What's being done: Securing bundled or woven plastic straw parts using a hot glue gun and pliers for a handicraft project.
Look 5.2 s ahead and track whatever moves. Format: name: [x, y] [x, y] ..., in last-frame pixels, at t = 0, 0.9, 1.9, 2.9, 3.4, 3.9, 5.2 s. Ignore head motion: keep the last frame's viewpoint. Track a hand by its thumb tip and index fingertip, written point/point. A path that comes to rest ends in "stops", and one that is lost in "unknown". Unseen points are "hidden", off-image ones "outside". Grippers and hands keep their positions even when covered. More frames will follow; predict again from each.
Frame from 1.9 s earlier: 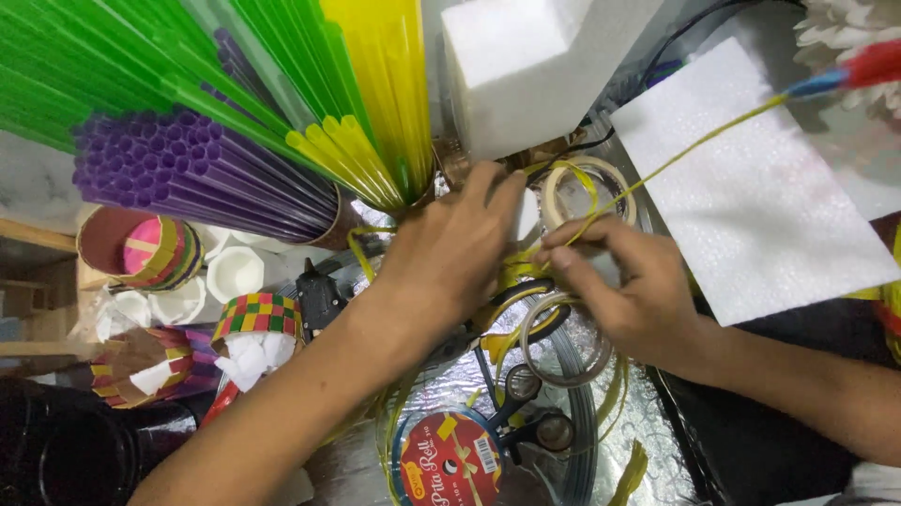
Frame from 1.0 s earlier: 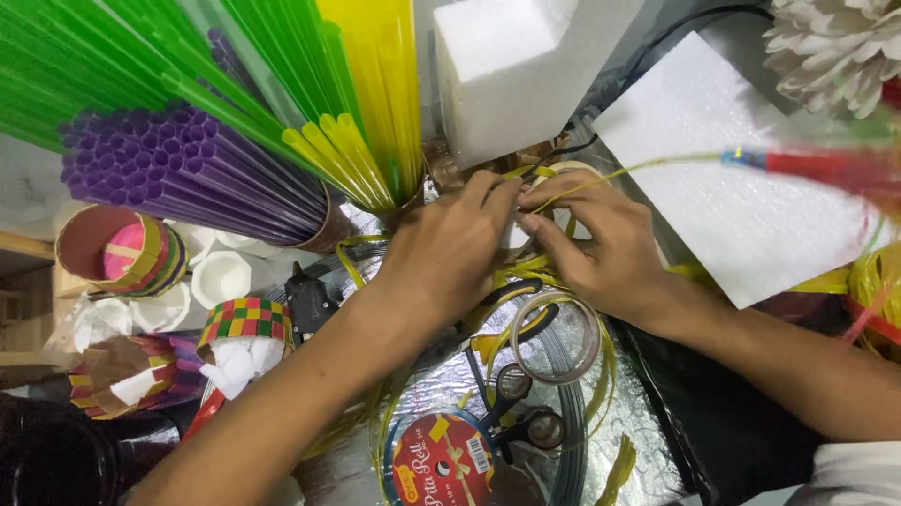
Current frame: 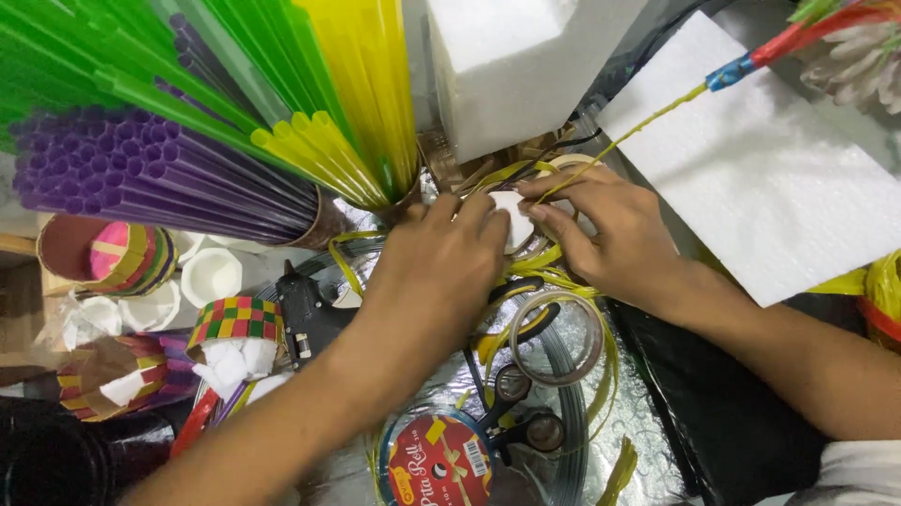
multicolored shredded-straw flower on yellow wire stem: [729, 73] [683, 95] [454, 294] [433, 343] [442, 334] stops
left hand: [475, 259]/[489, 236] [489, 310]/[502, 244] [469, 328]/[483, 307] [438, 368]/[469, 357] [445, 365]/[472, 353] [451, 365]/[478, 351] [444, 360]/[471, 326]
right hand: [536, 208]/[532, 206] [510, 214]/[504, 207] [491, 396]/[484, 379] [492, 340]/[530, 209] [488, 311]/[473, 309] [472, 315]/[469, 302] [481, 295]/[494, 274]

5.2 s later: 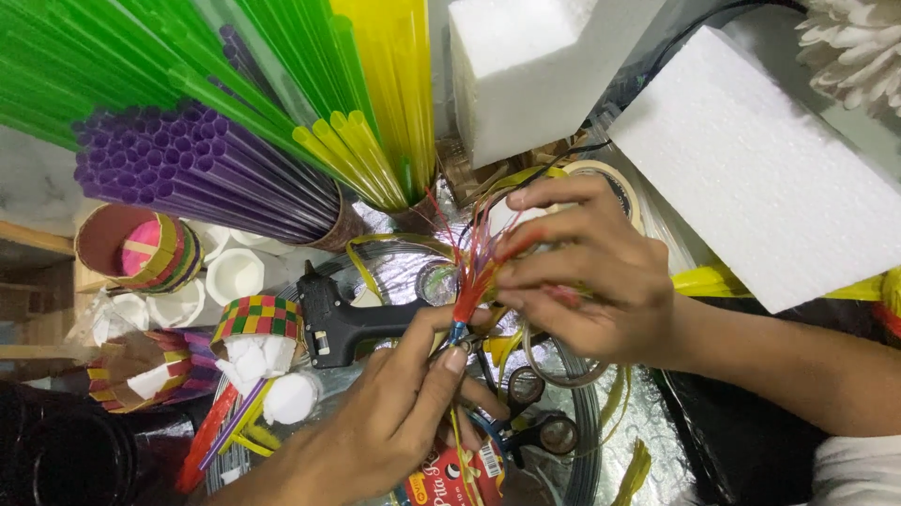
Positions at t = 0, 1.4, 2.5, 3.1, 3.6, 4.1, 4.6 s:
multicolored shredded-straw flower on yellow wire stem: [460, 327] [452, 326] [460, 346] [459, 348] [455, 341] [451, 339] [417, 304]
left hand: [463, 356]/[488, 325] [457, 349]/[472, 354] [469, 373]/[463, 348] [469, 371]/[482, 351] [463, 366]/[481, 354] [458, 363]/[481, 352] [424, 338]/[440, 355]
right hand: [499, 293]/[512, 271] [537, 253]/[540, 224] [509, 364]/[517, 233] [478, 321]/[477, 296] [487, 323]/[493, 287] [477, 321]/[476, 295] [577, 335]/[595, 272]

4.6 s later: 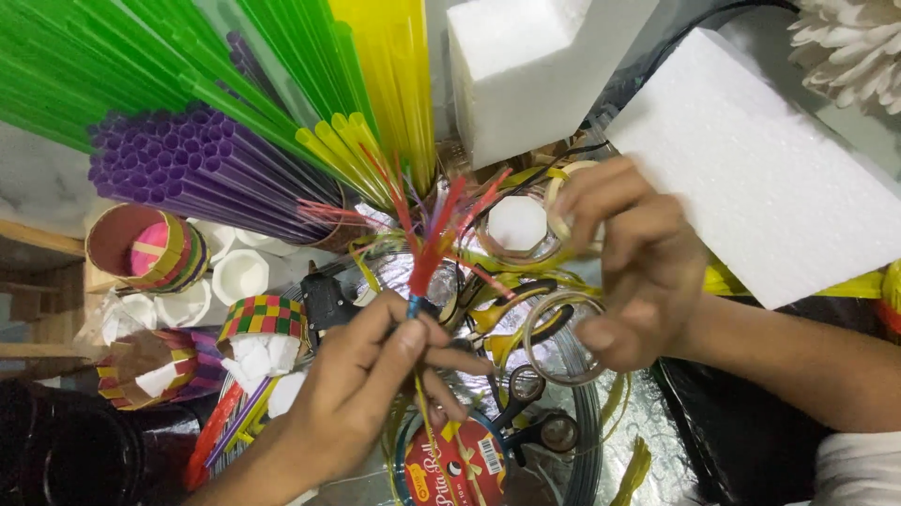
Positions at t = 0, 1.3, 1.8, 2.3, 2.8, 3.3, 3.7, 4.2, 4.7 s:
multicolored shredded-straw flower on yellow wire stem: [415, 302] [332, 290] [370, 361] [283, 316] [289, 308] [242, 253] [392, 340] [449, 404] [434, 469]
left hand: [422, 335]/[439, 352] [378, 387]/[404, 312] [339, 336]/[415, 293] [409, 312]/[407, 294] [432, 335]/[437, 308] [404, 344]/[400, 321] [377, 457]/[398, 415] [361, 439]/[365, 442] [338, 477]/[360, 456]
right hand: [571, 331]/[589, 269] [464, 356]/[488, 359] [467, 348]/[437, 328] [469, 331]/[461, 325] [473, 334]/[459, 317] [472, 359]/[453, 330] [574, 377]/[575, 377] [603, 383]/[555, 381] [613, 361]/[568, 291]

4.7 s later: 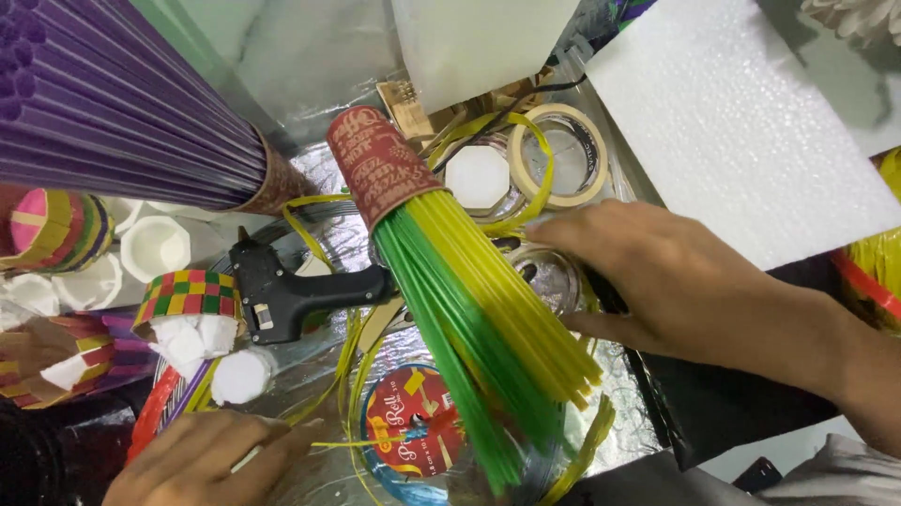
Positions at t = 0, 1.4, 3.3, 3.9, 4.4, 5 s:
multicolored shredded-straw flower on yellow wire stem: [394, 441] [393, 396] [381, 293] [500, 273] [587, 191] [578, 65]
paper cup of yellow and green straws: [450, 281] [278, 63] [310, 50] stops
left hand: [289, 460]/[313, 436] [266, 452]/[317, 399] [334, 375]/[340, 345] [396, 350]/[415, 308] [455, 266]/[455, 228] [435, 171]/[456, 151]
right hand: [577, 323]/[531, 252] [286, 102]/outside unknown

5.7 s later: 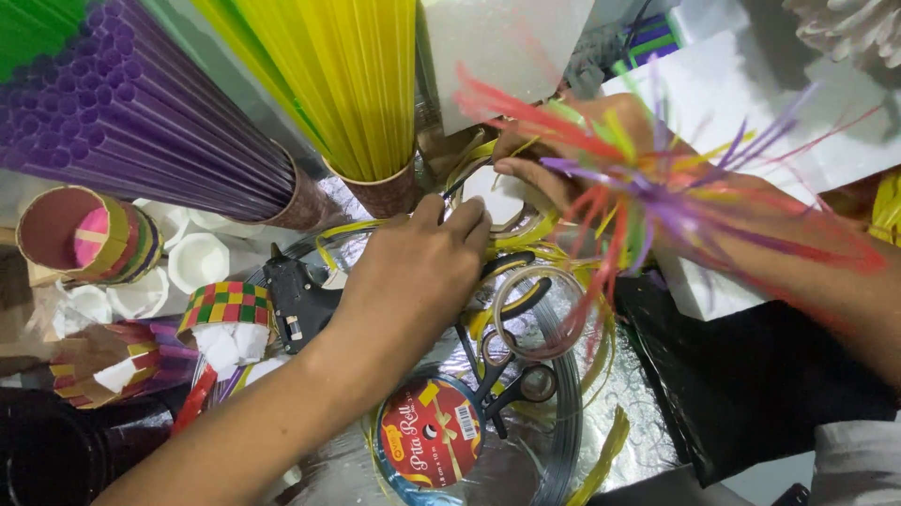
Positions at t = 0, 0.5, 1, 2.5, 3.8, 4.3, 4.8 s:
multicolored shredded-straw flower on yellow wire stem: [591, 141] [638, 144] [639, 125] [660, 81] [631, 69] [611, 97] [628, 96]
left hand: [458, 253]/[466, 242] [461, 253]/[472, 237] [460, 258]/[477, 226] [462, 259]/[482, 217] stops
right hand: [521, 167]/[514, 153] [512, 179]/[498, 160] [495, 177]/[498, 173] [496, 178]/[495, 183] [499, 174]/[526, 175] [497, 179]/[507, 170] [541, 274]/[544, 223]

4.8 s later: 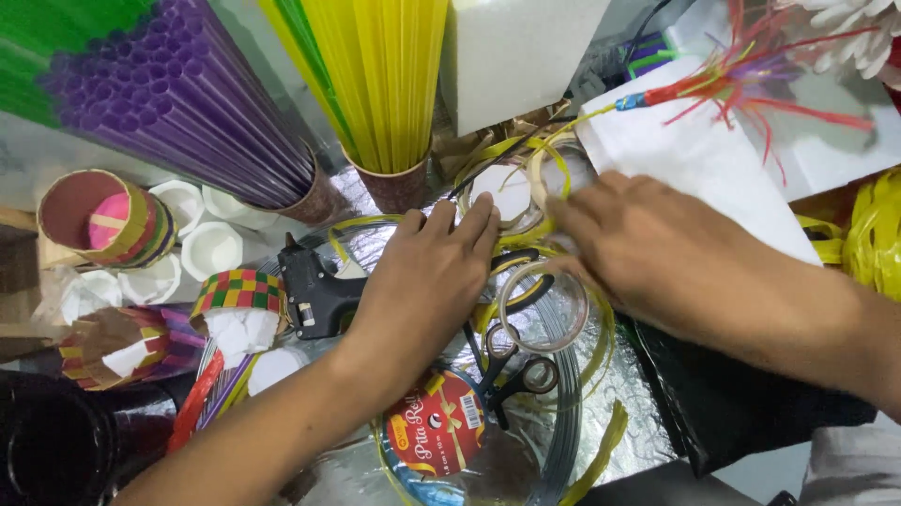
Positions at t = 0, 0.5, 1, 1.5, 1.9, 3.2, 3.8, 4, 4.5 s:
blue ribbon roll with red label: [435, 423] [401, 398] [366, 373] [364, 353] hidden [360, 376] [387, 406] stops
large coil of gray wire: [569, 389] [569, 389] [561, 423] [560, 424] [561, 421] [565, 422] [541, 458] [541, 458] [549, 461]
left hand: [465, 255]/[491, 207] [491, 409]/[506, 380] [450, 407]/[452, 403] [424, 397]/[442, 378] [424, 404]/[439, 384] [451, 408]/[455, 402] [536, 478]/[534, 489] [526, 489]/[518, 493] [510, 488]/[492, 502]
right hand: [547, 266]/[550, 219] [554, 354]/[547, 338] [545, 385]/[531, 369] [555, 383]/[549, 386] [565, 401]/[564, 393] [576, 394]/[578, 392] [550, 499]/[589, 486] [549, 484]/[589, 482] [557, 488]/[592, 476]

